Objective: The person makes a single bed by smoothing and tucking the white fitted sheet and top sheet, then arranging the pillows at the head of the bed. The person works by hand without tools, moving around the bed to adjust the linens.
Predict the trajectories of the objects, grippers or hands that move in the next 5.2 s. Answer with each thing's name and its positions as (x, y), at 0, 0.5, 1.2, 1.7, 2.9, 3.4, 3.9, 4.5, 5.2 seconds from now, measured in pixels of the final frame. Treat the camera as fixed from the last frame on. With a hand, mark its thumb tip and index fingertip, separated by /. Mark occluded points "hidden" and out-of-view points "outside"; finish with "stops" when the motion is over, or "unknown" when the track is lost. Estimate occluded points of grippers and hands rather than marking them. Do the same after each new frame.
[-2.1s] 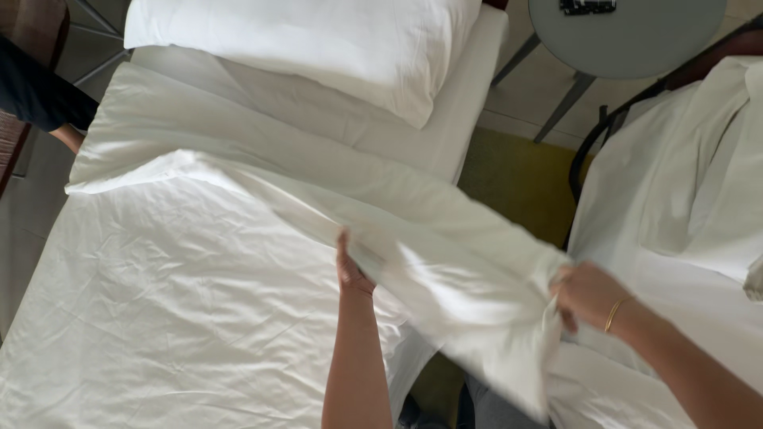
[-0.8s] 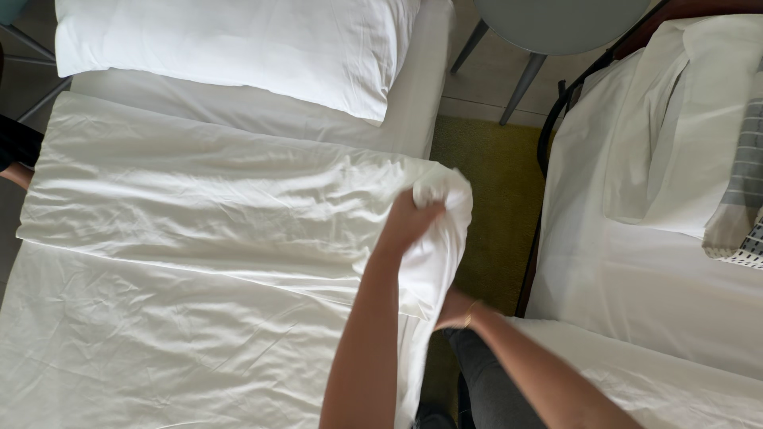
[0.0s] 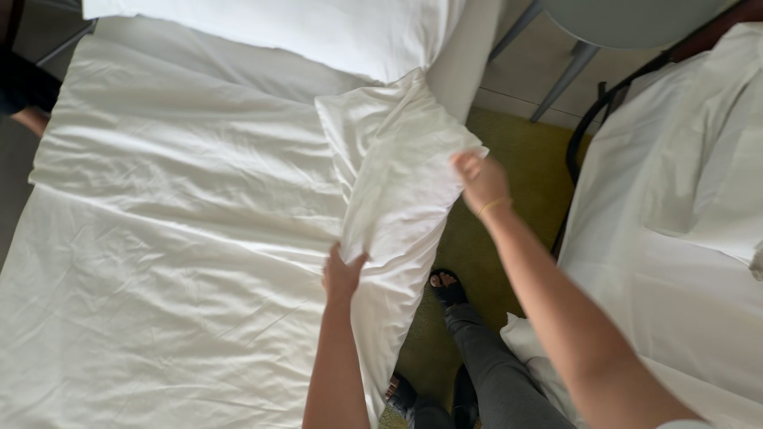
white top sheet: (221, 244) (206, 247) (207, 241) (210, 234) (206, 235) (190, 264) (222, 261) (248, 251) (277, 245)
left hand: (367, 256)/(336, 243) (411, 238)/(388, 221) (405, 221)/(392, 202) (327, 187)/(328, 186) (350, 222)/(347, 224) (383, 302)/(361, 286) (396, 321)/(401, 309) (420, 209)/(426, 186) (449, 254)/(449, 230)
right hand: (455, 162)/(455, 169) (421, 136)/(428, 124) (400, 124)/(401, 123) (429, 155)/(438, 143) (396, 137)/(402, 114) (381, 209)/(385, 170) (573, 212)/(576, 205) (453, 246)/(447, 244) (482, 233)/(477, 212)

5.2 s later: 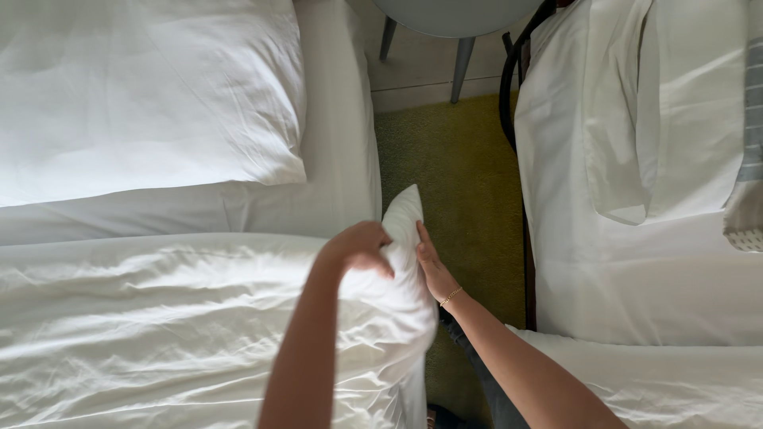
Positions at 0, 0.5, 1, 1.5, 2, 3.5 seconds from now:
white top sheet: (191, 340) (165, 349) (183, 335) (183, 330) (189, 342) outside
left hand: (390, 279)/(387, 251) (365, 219)/(356, 205) (393, 181)/(390, 174) (391, 280)/(375, 256) (406, 312)/(404, 301) outside
right hand: (419, 244)/(416, 220) (384, 240)/(371, 229) (390, 292)/(391, 288) (391, 175)/(392, 185) (400, 163)/(403, 167) (343, 373)/(330, 372)

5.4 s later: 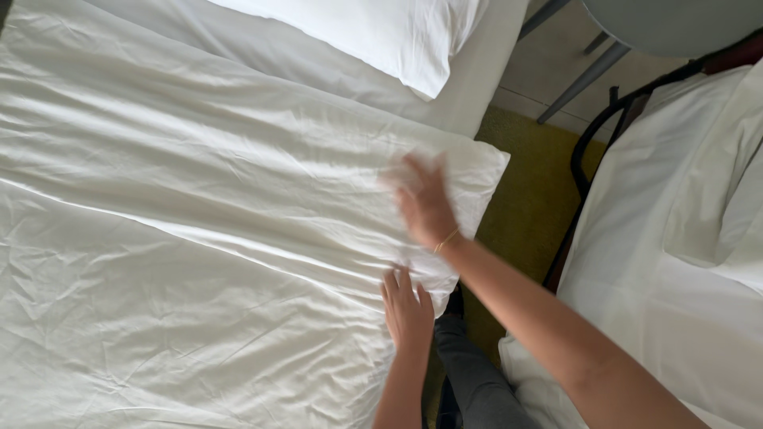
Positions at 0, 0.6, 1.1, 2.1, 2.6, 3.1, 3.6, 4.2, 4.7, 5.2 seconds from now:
white top sheet: (215, 244) (177, 275) (161, 295) outside outside outside outside outside (179, 424) outside
left hand: (421, 287)/(406, 267) (418, 341)/(408, 269) (401, 339)/(408, 279) (348, 379)/(330, 398) (336, 400)/(344, 392) (429, 370)/(421, 363) (413, 413)/(414, 411) (438, 386)/(417, 374) (422, 351)/(424, 343) (421, 399)/(429, 368)
right hand: (402, 196)/(397, 166) (463, 231)/(434, 186) (478, 215)/(425, 193) (328, 292)/(284, 281) (358, 276)/(333, 229) (423, 284)/(400, 223) (439, 291)/(443, 261) (462, 295)/(444, 266) (443, 295)/(420, 313) (443, 281)/(421, 274)

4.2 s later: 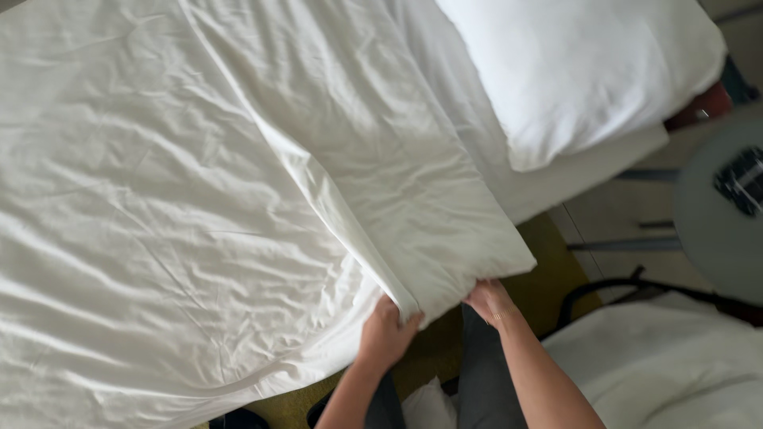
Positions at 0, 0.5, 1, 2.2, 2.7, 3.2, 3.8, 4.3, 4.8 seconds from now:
white top sheet: (227, 209) (238, 196) (254, 189) (258, 249) (231, 226) (227, 242) (220, 270) (262, 291) (265, 302)
left hand: (416, 314)/(402, 300) (414, 291)/(412, 293) (411, 304)/(421, 297) (366, 300)/(357, 252) (355, 317)/(340, 313) (351, 308)/(352, 305) (378, 319)/(382, 316) (399, 313)/(395, 295) (408, 335)/(397, 289)
right hand: (469, 280)/(465, 257) (457, 269)/(426, 271) (472, 255)/(455, 242) outside/(442, 410) (482, 278)/(486, 281) (505, 234)/(502, 226) (489, 261)/(504, 249) (562, 273)/(529, 229) (521, 289)/(498, 253)

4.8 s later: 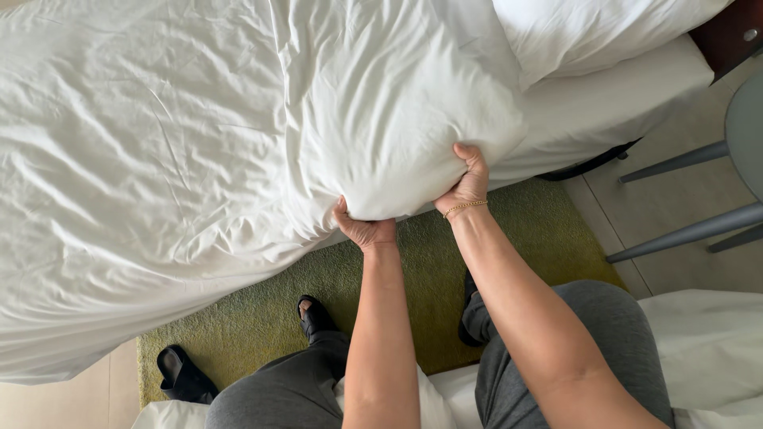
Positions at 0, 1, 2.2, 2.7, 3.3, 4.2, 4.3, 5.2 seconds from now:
white top sheet: (227, 155) (206, 140) (182, 139) (197, 149) (257, 89) (257, 89) (257, 89) (191, 130)
left hand: (343, 199)/(351, 176) (400, 184)/(377, 158) (325, 235)/(320, 202) (341, 261)/(337, 222) (16, 346)/(30, 343) outside outside outside
right hand: (454, 148)/(446, 134) (511, 168)/(513, 178) (439, 206)/(439, 147) (457, 205)/(454, 159) (198, 208)/(205, 193) (130, 239)/(157, 221) (118, 255)/(153, 239) (71, 216)/(120, 231)

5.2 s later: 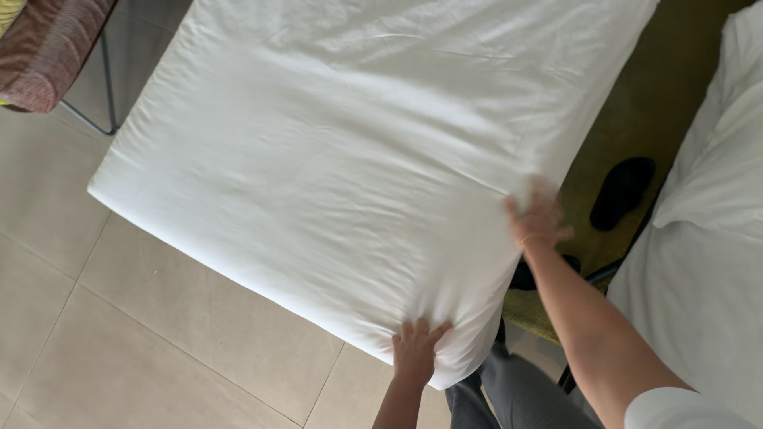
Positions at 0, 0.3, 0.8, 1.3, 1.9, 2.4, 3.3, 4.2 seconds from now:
white top sheet: (381, 143) (381, 152) (352, 139) (348, 129) (357, 143) (376, 161) (348, 146) (391, 159)
left hand: (428, 350)/(448, 323) (446, 375)/(472, 357) (441, 369)/(457, 359) (442, 345)/(449, 347) (348, 183)/(346, 162) (353, 193)/(352, 173) (477, 315)/(485, 294) (358, 233)/(361, 209)
right hand: (507, 199)/(537, 183) (406, 243)/(396, 215) (545, 158)/(579, 155) (448, 188)/(460, 161) (381, 202)/(386, 176) (493, 181)/(534, 167) (447, 212)/(469, 190) (359, 233)/(368, 206)

